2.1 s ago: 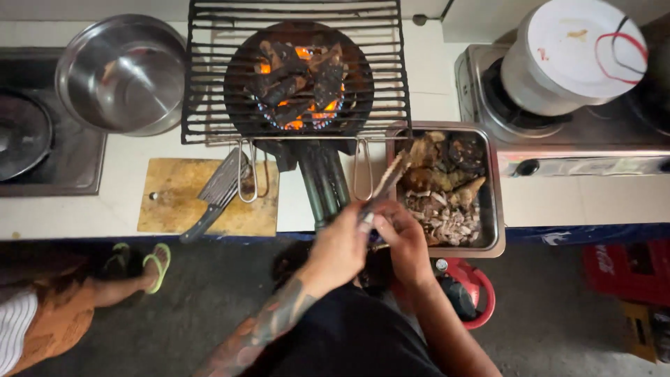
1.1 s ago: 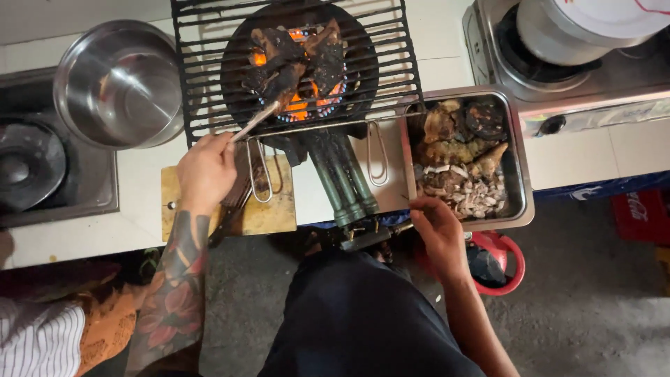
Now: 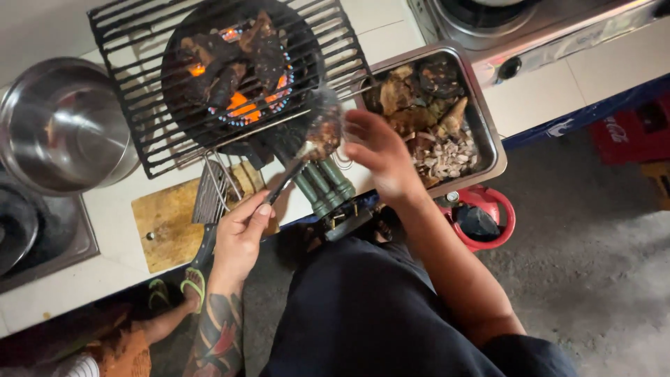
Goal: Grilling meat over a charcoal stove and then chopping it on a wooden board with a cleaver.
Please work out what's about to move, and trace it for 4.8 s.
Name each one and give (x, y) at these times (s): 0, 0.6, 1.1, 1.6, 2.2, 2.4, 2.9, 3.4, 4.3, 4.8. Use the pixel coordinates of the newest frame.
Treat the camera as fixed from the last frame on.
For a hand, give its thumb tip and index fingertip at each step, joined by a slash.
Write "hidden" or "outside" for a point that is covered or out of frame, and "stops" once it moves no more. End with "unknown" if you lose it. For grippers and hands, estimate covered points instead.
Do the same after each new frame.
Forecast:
metal tongs: (289, 175) (323, 134) (397, 83) (300, 152) (171, 127) (178, 121) (162, 99) (184, 125) (158, 97) (158, 89)
charred rounded meat piece: (325, 124) (355, 94) (428, 81) stops
left hand: (263, 206)/(271, 194) (298, 159)/(301, 152) (386, 100)/(385, 96) (291, 190)/(287, 170) (164, 158)/(151, 142) (170, 151)/(158, 134) (154, 122)/(151, 114) (176, 152)/(169, 132) (144, 129)/(145, 117) (142, 121)/(141, 105)
right hand: (340, 153)/(349, 115) (472, 178)/(481, 172) (460, 171)/(474, 162) (436, 177)/(446, 179) (383, 161)/(387, 146) (387, 178)/(389, 165) (403, 184)/(409, 172) (399, 191)/(405, 179) (389, 195)/(394, 182) (392, 199)/(394, 189)

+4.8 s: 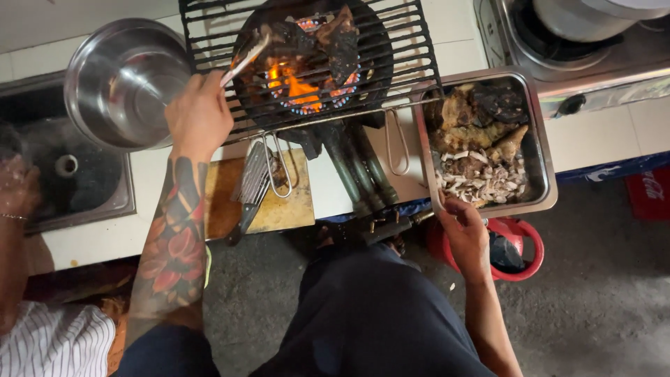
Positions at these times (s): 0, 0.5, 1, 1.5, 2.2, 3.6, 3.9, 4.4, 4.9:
metal tongs: (241, 65) (255, 101) (254, 86) (196, 49) hidden (304, 56) (276, 71) (279, 121) (282, 107)
large charred triangular meat piece: (341, 42) (341, 42) (341, 42) (341, 42) (341, 42) (317, 20) (320, 26) (323, 68) (326, 70)
charred meat piece with brown tip: (285, 39) (286, 36) (286, 36) (249, 28) hidden (273, 54) stops
charred oblong meat piece: (294, 72) (294, 72) (282, 64) hidden hidden (291, 82) stops
left hand: (219, 93)/(221, 77) (228, 126)/(234, 109) (224, 104)/(234, 96) (170, 76)/(172, 63) (216, 121)/(221, 106) (289, 98)/(292, 88) (253, 104)/(263, 94) (255, 152)/(257, 150) (263, 132)/(264, 119)
right hand: (442, 213)/(445, 205) (436, 214)/(443, 203) (436, 212)/(441, 200) (441, 211)/(442, 199) (438, 211)/(446, 199) (438, 213)/(446, 200) (440, 212)/(447, 201) (397, 166)/(398, 154) (349, 110)/(343, 99)

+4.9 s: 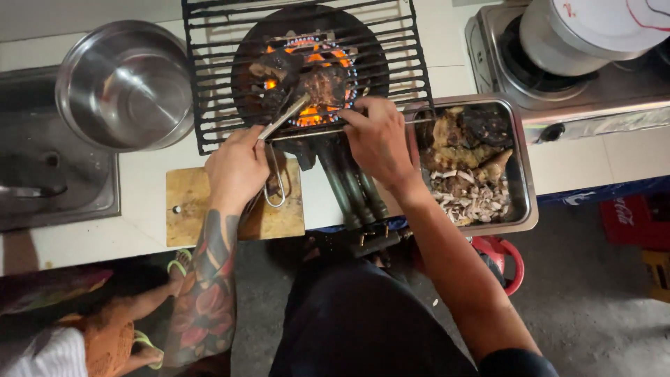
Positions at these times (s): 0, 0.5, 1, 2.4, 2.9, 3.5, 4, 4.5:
metal tongs: (281, 119) (280, 122) (293, 94) (293, 147) (316, 129) (313, 78) (463, 112) (486, 160)
large charred triangular meat piece: (325, 86) (322, 84) (341, 70) (356, 126) (371, 120) (345, 61) (474, 109) (508, 128)
left hand: (260, 143)/(262, 129) (256, 145)/(260, 130) (273, 119)/(279, 107) (264, 181)/(270, 165) (282, 160)/(292, 143) (282, 114)/(296, 97) (425, 129)/(436, 121) (456, 171)/(465, 160)
right hand: (346, 127)/(340, 116) (352, 103)/(329, 93) (427, 169)/(428, 152) (361, 127)/(352, 106) (371, 105)/(369, 84) (465, 86)/(480, 50) (516, 222)/(527, 209) (507, 234)/(514, 221)

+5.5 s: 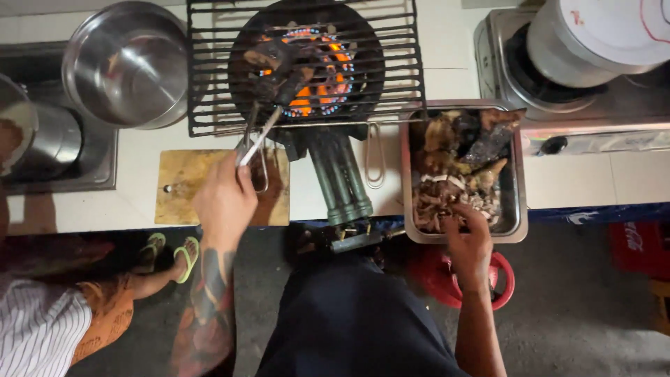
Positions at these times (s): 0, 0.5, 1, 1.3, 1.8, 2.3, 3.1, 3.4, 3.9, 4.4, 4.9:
metal tongs: (256, 134) (260, 108) (287, 126) (260, 103) (265, 122) (243, 116) (182, 112) (219, 108) (384, 258) (373, 271) (382, 293)
charred meat piece with brown tip: (270, 55) (270, 55) (289, 60) (293, 61) (293, 67) stops
charred oblong meat piece: (293, 84) (299, 82) (321, 74) stops
left hand: (246, 169)/(238, 155) (243, 138)/(247, 128) (271, 150)/(276, 143) (249, 126)/(249, 116) (254, 152)/(248, 135) (234, 150)/(227, 134) (178, 147)/(181, 132) (206, 149)/(207, 131) (359, 278)/(363, 263) (384, 293)/(386, 276) (363, 316)/(366, 296)
right hand: (447, 219)/(455, 208) (383, 211)/(388, 197) (383, 214)/(389, 201) (393, 213)/(399, 198) (409, 189)/(422, 173) (419, 227)/(429, 215) (371, 273)/(374, 262) (402, 321)/(417, 319) (418, 335)/(420, 329) outside (409, 354)/(409, 353)

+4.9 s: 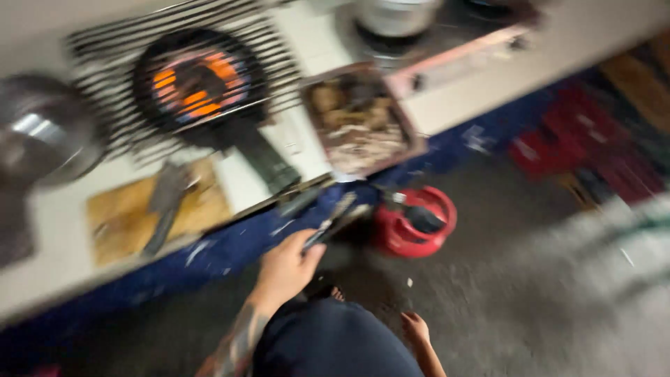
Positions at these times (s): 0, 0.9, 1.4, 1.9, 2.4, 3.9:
metal tongs: (327, 223) (228, 203) (185, 180) (194, 161) (187, 161) (149, 127)
left hand: (318, 248)/(316, 234) (210, 232)/(211, 215) (166, 205)/(173, 190) (180, 189)/(179, 175) (174, 189)/(172, 176) (139, 148)/(129, 130)
right hand: (400, 312)/(400, 312) (381, 296)/(372, 288) (357, 314)/(356, 314) (366, 276)/(363, 271) (361, 281)/(366, 283) (357, 274)/(359, 276)

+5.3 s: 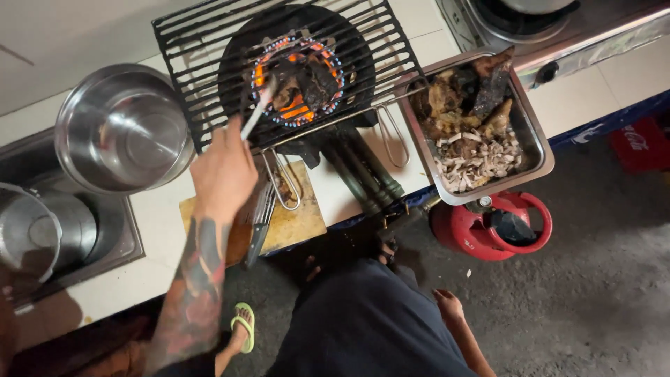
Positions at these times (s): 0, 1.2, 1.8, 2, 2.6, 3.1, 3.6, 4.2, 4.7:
metal tongs: (254, 115) (286, 138) (359, 205) (359, 216) (331, 209) (338, 184) (339, 185) (341, 190) (341, 190)
golden-brown pointed meat piece: (497, 120) (497, 120) (497, 120) (497, 120) (497, 120) (502, 115) (505, 117) (539, 114) (502, 120)
left hand: (247, 139)/(238, 116) (270, 158)/(272, 134) (348, 232)/(346, 212) (354, 240)/(351, 218) (340, 236)/(324, 220) (348, 198)/(336, 183) (347, 205)/(334, 191) (320, 240)/(308, 226) (308, 239)/(299, 228)
right hand: (433, 289)/(433, 291) (430, 291)/(431, 292) (489, 221)/(497, 216) (506, 186)/(514, 181) (516, 153)/(525, 145) (497, 123)/(513, 115) (510, 119)/(511, 116) (547, 121)/(548, 116) (498, 124)/(509, 115)

